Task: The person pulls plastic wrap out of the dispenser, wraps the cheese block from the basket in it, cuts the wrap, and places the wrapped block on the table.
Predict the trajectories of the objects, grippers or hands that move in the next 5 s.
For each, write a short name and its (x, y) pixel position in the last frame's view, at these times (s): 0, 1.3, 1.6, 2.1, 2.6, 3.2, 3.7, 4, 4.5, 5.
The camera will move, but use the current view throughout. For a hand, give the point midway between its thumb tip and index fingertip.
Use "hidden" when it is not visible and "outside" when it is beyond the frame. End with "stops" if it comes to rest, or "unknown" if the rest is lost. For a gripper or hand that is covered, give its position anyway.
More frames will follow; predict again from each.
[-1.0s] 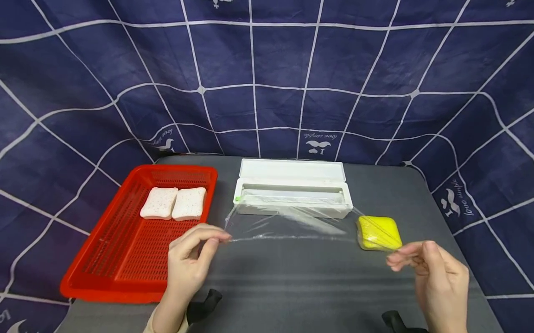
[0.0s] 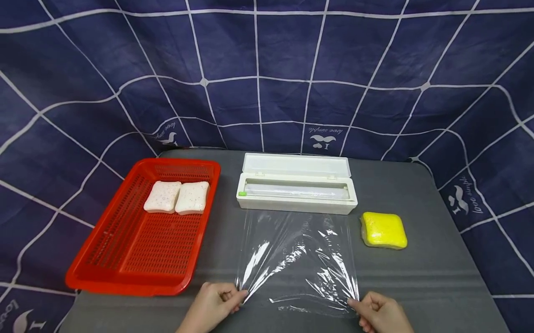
left hand: (239, 307) (241, 291) (239, 288) (238, 286) (229, 276) (178, 227) (140, 180) (152, 179) (175, 195) (186, 204)
right hand: (354, 313) (344, 295) (345, 290) (345, 289) (345, 290) (346, 291) (347, 297) stops

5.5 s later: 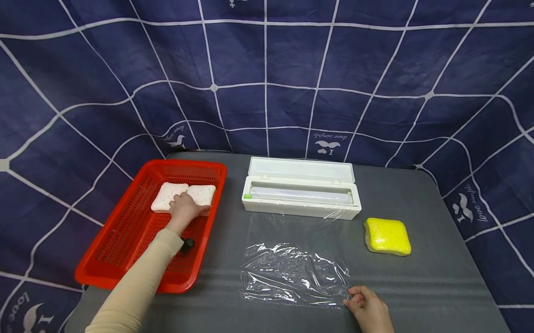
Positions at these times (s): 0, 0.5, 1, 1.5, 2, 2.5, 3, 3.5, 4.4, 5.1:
white speckled square block: (200, 197) (193, 188) (214, 171) (287, 227) (299, 255) (297, 260) stops
left hand: (191, 206) (181, 191) (201, 176) (275, 229) (292, 257) (289, 260) (284, 259) (247, 292) (243, 303) (244, 284)

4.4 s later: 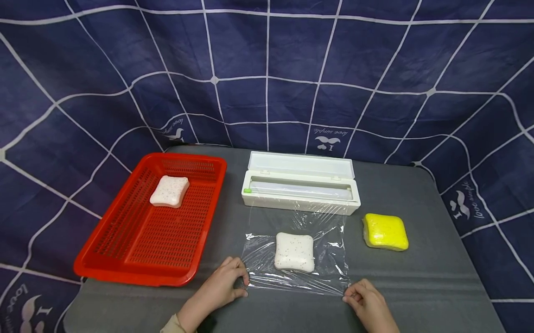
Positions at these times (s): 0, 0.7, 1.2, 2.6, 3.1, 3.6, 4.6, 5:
clear plastic wrap sheet: (296, 253) (296, 251) (296, 248) (296, 247) (296, 247) (295, 247) (295, 240) (295, 233)
white speckled square block: (295, 253) (295, 253) (295, 253) (295, 253) (295, 253) (293, 252) (295, 246) (296, 237)
left hand: (243, 296) (243, 278) (242, 267) (243, 258) (240, 257) (268, 271) (269, 262) (274, 244)
right hand: (344, 303) (346, 291) (348, 280) (340, 268) (342, 270) (313, 276) (314, 265) (315, 248)

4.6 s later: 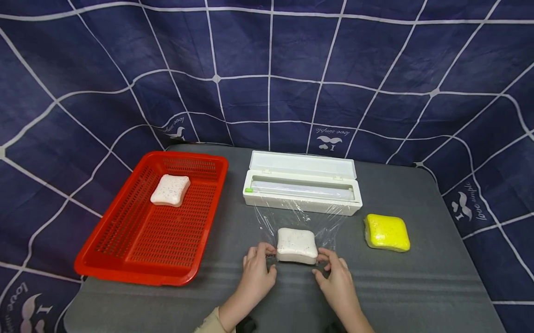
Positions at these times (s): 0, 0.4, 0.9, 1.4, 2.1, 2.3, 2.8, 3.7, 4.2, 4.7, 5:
clear plastic wrap sheet: (297, 240) (298, 233) (300, 223) (297, 219) (297, 215) (297, 214) stops
white speckled square block: (297, 246) (298, 237) (299, 226) (297, 221) (298, 215) stops
left hand: (270, 262) (276, 244) (275, 227) (274, 218) (276, 216) (275, 216) (275, 216) (255, 188) (255, 192) stops
right hand: (315, 265) (317, 248) (318, 230) (318, 223) (315, 219) (313, 215) (313, 212) (282, 195) (250, 192) (247, 192) (253, 191)

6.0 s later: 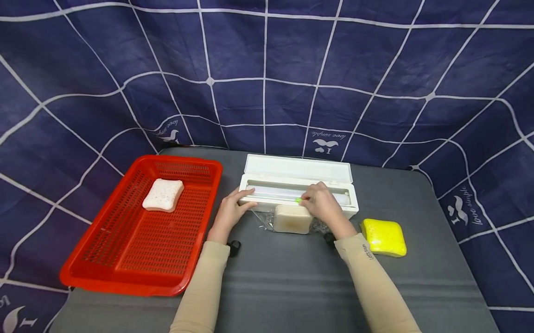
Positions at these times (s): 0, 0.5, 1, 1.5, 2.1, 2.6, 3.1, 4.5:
green cutter slider: (298, 200) (328, 203) (345, 205) (347, 205) (352, 206) hidden hidden (353, 205)
left hand: (251, 198) (251, 197) (250, 197) (251, 197) (251, 197) (252, 202) (259, 204) (280, 218)
right hand: (298, 202) (330, 205) (348, 207) (349, 208) (356, 207) (341, 209) (338, 213) (305, 216)

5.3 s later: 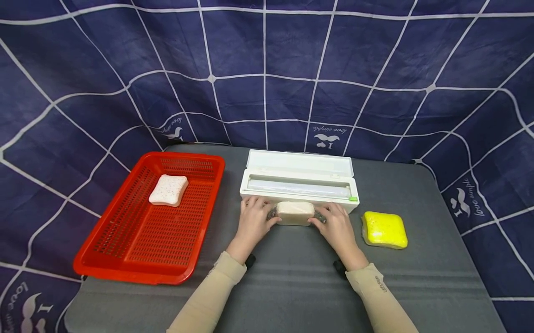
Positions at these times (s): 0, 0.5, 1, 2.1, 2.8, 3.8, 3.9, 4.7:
clear plastic wrap sheet: (295, 213) (294, 228) (293, 255) stops
white speckled square block: (295, 213) (294, 228) (293, 255) stops
left hand: (274, 215) (273, 228) (272, 249) (261, 252) (274, 248) (298, 275) (295, 266) (295, 258)
right hand: (309, 217) (310, 230) (312, 255) (304, 260) stops

